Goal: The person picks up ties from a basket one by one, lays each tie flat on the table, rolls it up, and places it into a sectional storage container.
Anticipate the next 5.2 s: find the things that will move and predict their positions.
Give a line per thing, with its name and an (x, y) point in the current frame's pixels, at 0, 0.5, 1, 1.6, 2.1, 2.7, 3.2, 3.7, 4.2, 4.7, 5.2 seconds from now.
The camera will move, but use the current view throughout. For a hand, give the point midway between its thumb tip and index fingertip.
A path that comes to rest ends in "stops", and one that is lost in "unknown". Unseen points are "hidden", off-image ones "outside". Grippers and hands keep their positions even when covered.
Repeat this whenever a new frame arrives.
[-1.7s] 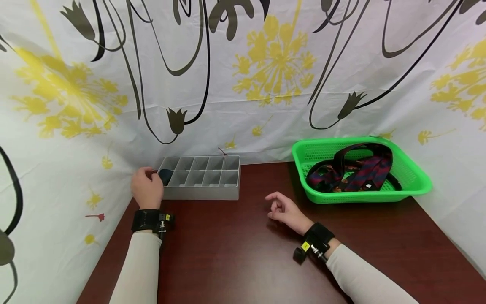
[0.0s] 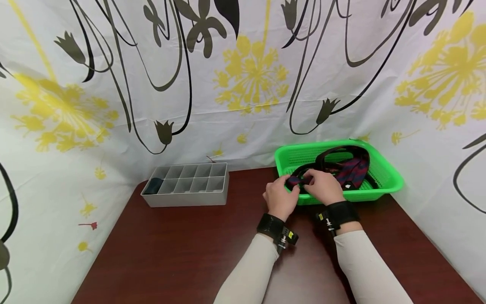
red and navy striped tie: (349, 172) (348, 172) (344, 173) (339, 174) (281, 171) (267, 169) (259, 184) (261, 211) (244, 249) (244, 245) (252, 233)
left hand: (297, 180) (286, 171) (287, 165) (279, 161) (210, 162) (173, 163) (128, 171) (146, 178) (136, 216) (144, 228) (147, 230)
right hand: (307, 182) (307, 182) (294, 181) (289, 184) (319, 171) (345, 162) (371, 163) (352, 167) (328, 216) (338, 227) (358, 229)

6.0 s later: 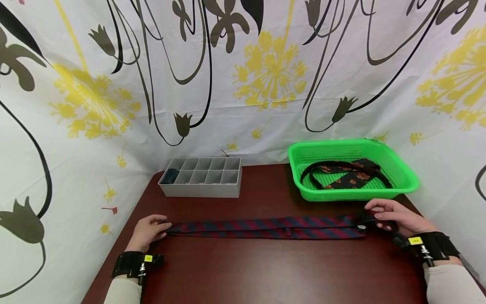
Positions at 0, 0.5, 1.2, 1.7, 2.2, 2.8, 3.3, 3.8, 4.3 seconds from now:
left hand: (169, 222) (177, 225) (163, 219) (174, 225) (169, 226) (172, 225) (176, 223) (182, 224) (183, 223)
right hand: (374, 214) (355, 218) (367, 212) (379, 212) (378, 219) (378, 219) (352, 216) (352, 215) (352, 220)

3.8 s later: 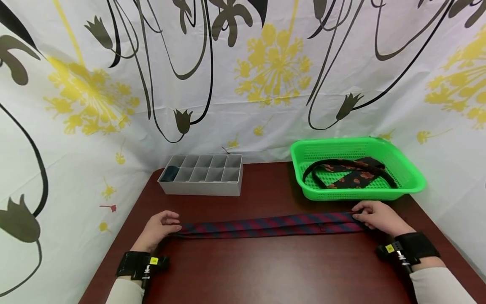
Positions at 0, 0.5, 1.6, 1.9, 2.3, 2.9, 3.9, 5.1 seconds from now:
red and navy striped tie: (272, 225) (273, 225) (278, 226) (280, 226) (273, 227) (289, 226) (292, 225) (294, 226)
left hand: (181, 223) (183, 223) (188, 223) (190, 223) (193, 224) (195, 224) (191, 224) (205, 229)
right hand: (356, 216) (356, 221) (362, 217) (347, 221) (288, 242) (217, 231) (220, 230) (222, 232)

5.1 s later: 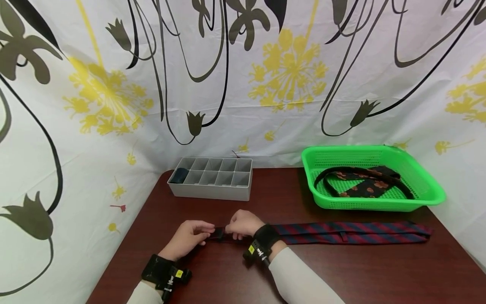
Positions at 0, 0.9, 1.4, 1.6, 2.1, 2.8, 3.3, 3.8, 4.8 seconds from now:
left hand: (215, 232) (205, 229) (208, 226) (210, 227) (208, 228) (211, 231) (211, 227) (228, 229) (241, 232)
right hand: (231, 236) (224, 237) (226, 237) (227, 237) (226, 235) (225, 235) (232, 233) (239, 230) (253, 231)

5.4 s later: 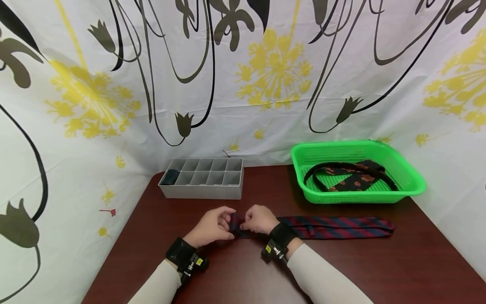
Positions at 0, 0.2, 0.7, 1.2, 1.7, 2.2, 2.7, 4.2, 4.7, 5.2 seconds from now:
red and navy striped tie: (304, 227) (303, 227) (317, 227) (321, 226) (321, 228) (266, 224) (264, 226) (260, 222) stops
left hand: (236, 225) (241, 225) (252, 232) (249, 230) (259, 224) (262, 226) (263, 230) (258, 223) stops
right hand: (248, 230) (250, 228) (258, 222) (266, 227) (268, 226) (274, 222) (271, 223) (264, 228) (263, 224) (268, 225)

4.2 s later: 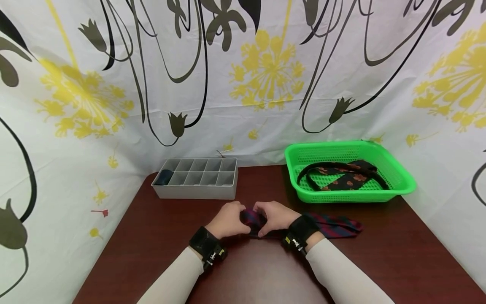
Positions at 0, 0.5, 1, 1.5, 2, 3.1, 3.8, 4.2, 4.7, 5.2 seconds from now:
right hand: (257, 228) (256, 224) (261, 225) (263, 225) (268, 225) (285, 224) (260, 222) stops

